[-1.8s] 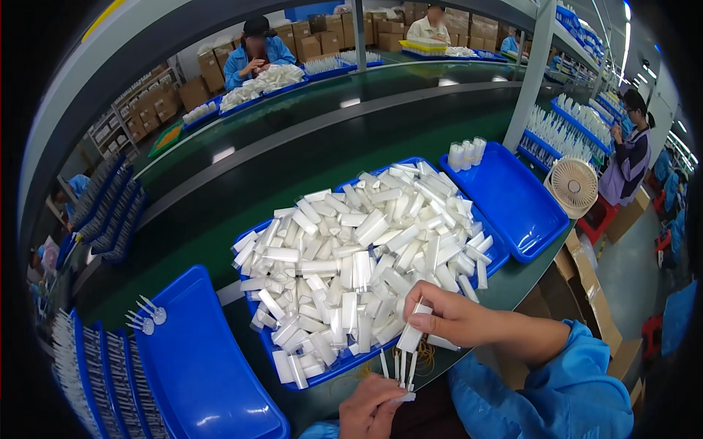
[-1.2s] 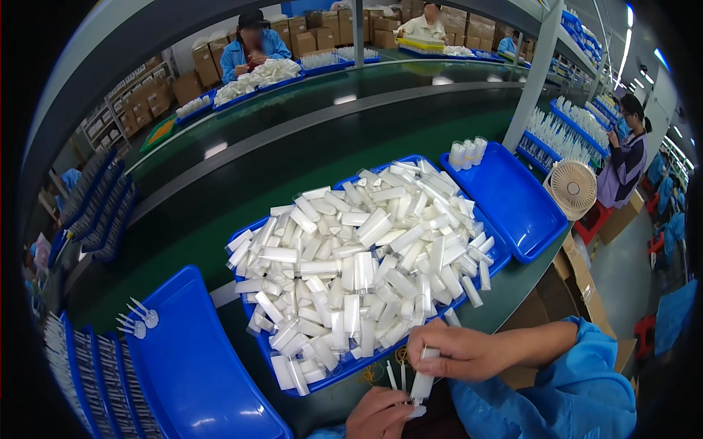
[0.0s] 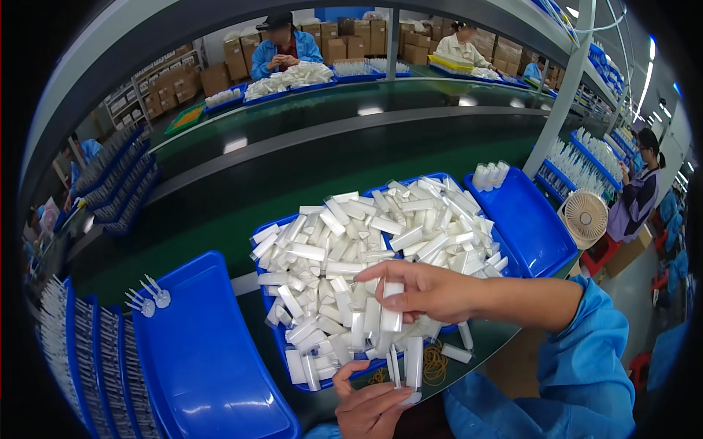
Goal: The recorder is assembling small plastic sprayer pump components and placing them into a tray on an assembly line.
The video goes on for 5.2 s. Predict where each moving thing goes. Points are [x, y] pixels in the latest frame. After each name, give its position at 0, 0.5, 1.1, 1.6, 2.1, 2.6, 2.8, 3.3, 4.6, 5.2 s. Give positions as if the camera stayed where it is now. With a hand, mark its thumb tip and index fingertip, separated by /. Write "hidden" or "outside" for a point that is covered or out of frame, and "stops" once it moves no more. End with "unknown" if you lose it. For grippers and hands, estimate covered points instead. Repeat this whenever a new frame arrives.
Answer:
white four-pronged plastic base: [404, 391] [411, 391] [416, 393] [393, 401] [388, 397] [399, 391] [399, 392] [414, 400] [390, 393] [411, 397]
white wedge in clear sleeve: [414, 362] [424, 363] [432, 370] [399, 367] [396, 368] [416, 367] [415, 369] [429, 377] [395, 364] [425, 367]
white wedge in clear sleeve: [392, 307] [407, 324] [421, 356] [383, 372] hidden hidden hidden hidden hidden hidden
white wedge in clear sleeve: hidden hidden hidden hidden [404, 238] [401, 320] [404, 322] [417, 344] [371, 363] [396, 362]
white wedge in clear sleeve: hidden hidden hidden hidden hidden hidden hidden hidden [390, 249] [411, 326]
left hand: [408, 399]/[407, 393] [414, 399]/[417, 397] [416, 399]/[420, 401] [400, 398]/[383, 400] [399, 401]/[383, 398] [400, 395]/[402, 391] [400, 396]/[401, 391] [408, 403]/[415, 404] [395, 396]/[388, 391] [411, 400]/[412, 395]
right hand: [382, 305]/[360, 281] [399, 320]/[387, 317] [415, 339]/[412, 340] [398, 341]/[372, 313] [400, 248]/[395, 239] [393, 308]/[374, 304] [395, 312]/[382, 307] [414, 338]/[413, 334] [397, 257]/[386, 247] [409, 322]/[385, 310]

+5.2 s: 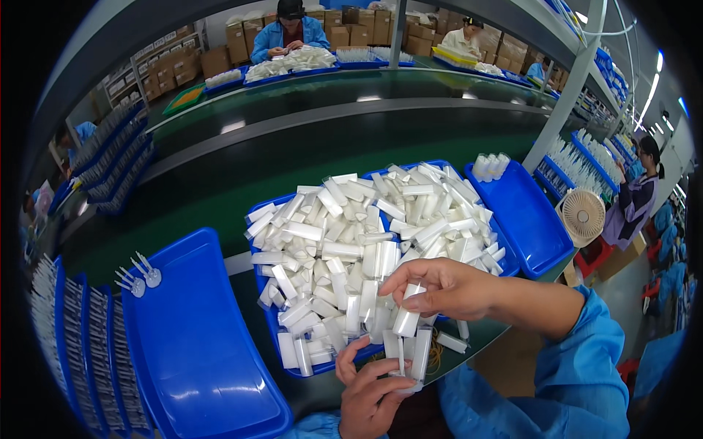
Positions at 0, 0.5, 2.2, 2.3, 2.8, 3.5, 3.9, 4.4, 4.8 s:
white four-pronged plastic base: [408, 385] [418, 394] [356, 387] [359, 384] [391, 400] [391, 392] [451, 302] [501, 171] [506, 175]
white wedge in clear sleeve: [422, 354] [438, 366] hidden hidden hidden hidden hidden hidden hidden
white wedge in clear sleeve: [392, 349] [408, 357] hidden hidden hidden hidden hidden hidden hidden
white wedge in clear sleeve: [410, 311] [430, 329] hidden hidden hidden hidden hidden hidden hidden
yellow rubber band: hidden hidden [392, 351] [392, 354] [419, 363] [407, 362] hidden hidden hidden
left hand: [407, 388]/[409, 384] [421, 400]/[420, 395] [396, 374]/[384, 362] [398, 374]/[385, 360] [422, 410]/[412, 380] [408, 383]/[343, 343] outside/[362, 436] [166, 359]/[163, 337] [164, 300]/[162, 280]
right hand: [409, 307]/[384, 294] [428, 327]/[421, 322] [410, 360]/[408, 354] [407, 362]/[405, 356] [470, 292]/[453, 317] [429, 369]/[392, 341] [482, 297]/[475, 269] [505, 155]/[513, 151] [508, 160]/[511, 151]

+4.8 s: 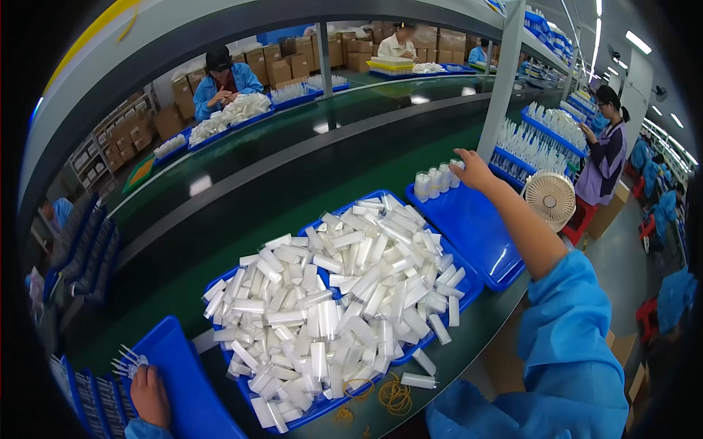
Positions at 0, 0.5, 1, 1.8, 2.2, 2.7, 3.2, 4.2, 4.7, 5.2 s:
white four-pronged plastic base: [138, 360] [121, 357] [152, 430] [372, 431] [370, 431] outside [345, 437] [361, 426] outside outside
white wedge in clear sleeve: hidden hidden hidden [382, 367] [391, 384] [387, 423] [359, 403] [380, 398] [386, 413] [341, 404]
white wedge in clear sleeve: hidden hidden hidden hidden hidden hidden hidden [363, 371] [368, 396] [326, 410]
left hand: [156, 381]/[149, 364] [136, 362]/[129, 352] outside outside/[384, 433] [378, 438]/[381, 436] outside/[365, 434] [358, 438]/[346, 427] [374, 431]/[377, 429] outside [351, 429]/[323, 422]
right hand: [451, 166]/[453, 156] [377, 281]/[365, 272] [385, 283]/[370, 272] [378, 365]/[355, 337] [390, 379]/[388, 371] [383, 425]/[378, 419] [380, 316]/[364, 316] [358, 370]/[357, 360] [362, 395]/[362, 386] [321, 341]/[307, 326]

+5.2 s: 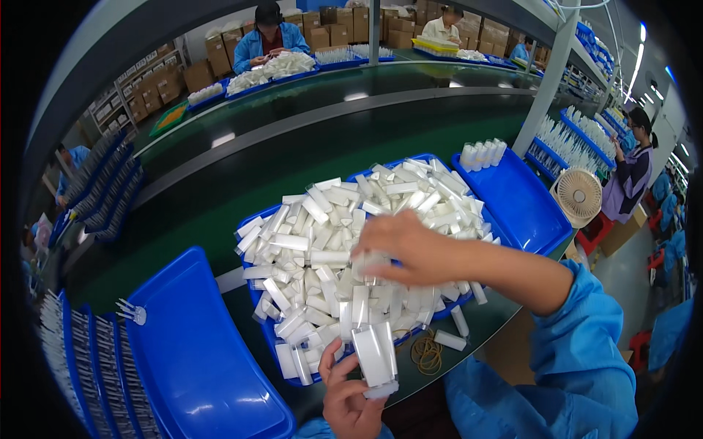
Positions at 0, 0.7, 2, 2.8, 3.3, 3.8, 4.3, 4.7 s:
white four-pronged plastic base: [380, 389] [391, 385] [416, 398] [387, 389] [406, 387] [412, 388] [410, 385] [419, 402]
white wedge in clear sleeve: [386, 351] [401, 354] [436, 375] [400, 357] [409, 356] [424, 360] [423, 359] [439, 378]
white wedge in clear sleeve: hidden hidden [432, 341] [388, 360] [385, 356] [393, 356] [395, 356] [411, 369]
white wedge in clear sleeve: hidden hidden hidden hidden [392, 257] [401, 316] [411, 327] [432, 354]
left hand: [390, 381]/[366, 370] [394, 388]/[389, 381] [412, 403]/[419, 403] [398, 389]/[382, 387] [410, 392]/[402, 378] [415, 393]/[415, 384] [415, 392]/[412, 384] [424, 408]/[426, 402]
right hand: [373, 282]/[360, 264] [396, 321]/[380, 310] [425, 358]/[423, 348] [408, 257]/[395, 239] [386, 270]/[387, 233] [382, 301]/[380, 308] [404, 325]/[409, 316] [421, 347]/[423, 334]

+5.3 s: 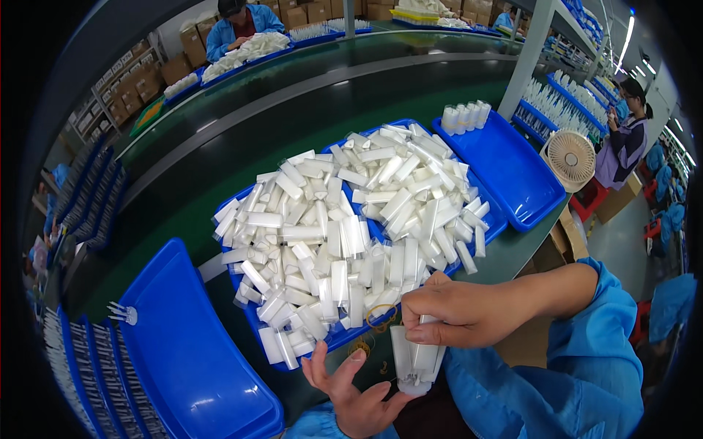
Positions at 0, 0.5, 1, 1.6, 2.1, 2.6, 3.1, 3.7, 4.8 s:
white four-pronged plastic base: [414, 385] [422, 405] [376, 400] [366, 435] [360, 394] [401, 400] [476, 200] [486, 124] [491, 122]
white four-pronged plastic base: [127, 314] [127, 314] [127, 314] [127, 314] [127, 314] [127, 314] [127, 314] [127, 314] [162, 407]
white wedge in clear sleeve: [401, 352] [398, 372] hidden hidden hidden hidden hidden hidden hidden
yellow rubber band: hidden hidden hidden [419, 375] [416, 393] hidden hidden hidden hidden
left hand: [420, 389]/[383, 380] [426, 422]/[369, 358] [409, 404]/[395, 385] outside/[393, 415] [392, 397]/[336, 326] [398, 435]/[341, 380] [170, 382]/[157, 353] [147, 318]/[139, 305] [150, 422]/[133, 402]
right hand: [415, 340]/[420, 332] [416, 390]/[420, 382] [379, 333]/[371, 315] [421, 327]/[424, 349] [513, 371]/[470, 398] [417, 406]/[397, 390] [488, 294]/[490, 282] [489, 101]/[493, 100] [415, 174]/[398, 170]

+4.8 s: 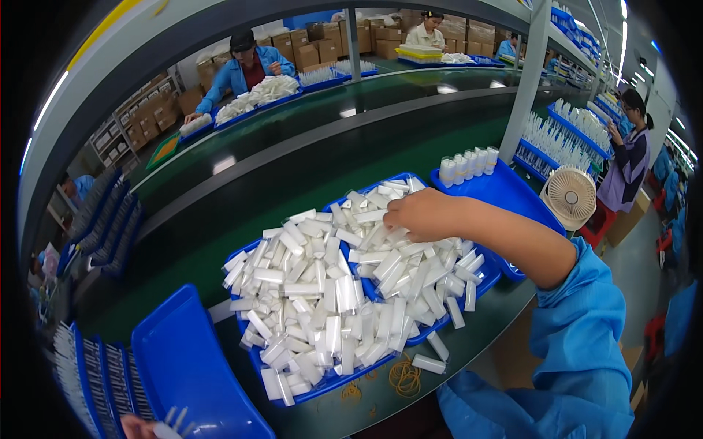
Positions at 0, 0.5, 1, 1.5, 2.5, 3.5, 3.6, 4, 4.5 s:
white four-pronged plastic base: [170, 428] [379, 422] [401, 411] [401, 407] [406, 427] [418, 417] [418, 418] [418, 422] [419, 430]
white wedge in clear sleeve: hidden [402, 310] [416, 346] [420, 345] [418, 409] [432, 404] [432, 405] [431, 408] [428, 415]
white wedge in clear sleeve: [428, 364] [428, 364] [428, 364] [428, 364] [428, 364] [443, 369] [443, 369] [443, 377] [437, 419]
left hand: [156, 438]/[141, 420] [376, 433]/[372, 428] [395, 421]/[394, 417] [396, 418]/[399, 415] [399, 436]/[399, 427] [414, 431]/[418, 428] [414, 431]/[417, 428] [412, 430]/[418, 429] outside/[416, 429]
right hand: [411, 231]/[395, 227] [391, 324]/[380, 274] [415, 341]/[396, 325] [414, 342]/[411, 337] [432, 407]/[420, 373] [444, 357]/[440, 358] [443, 357]/[440, 359] [440, 371]/[439, 368] [438, 422]/[440, 413]

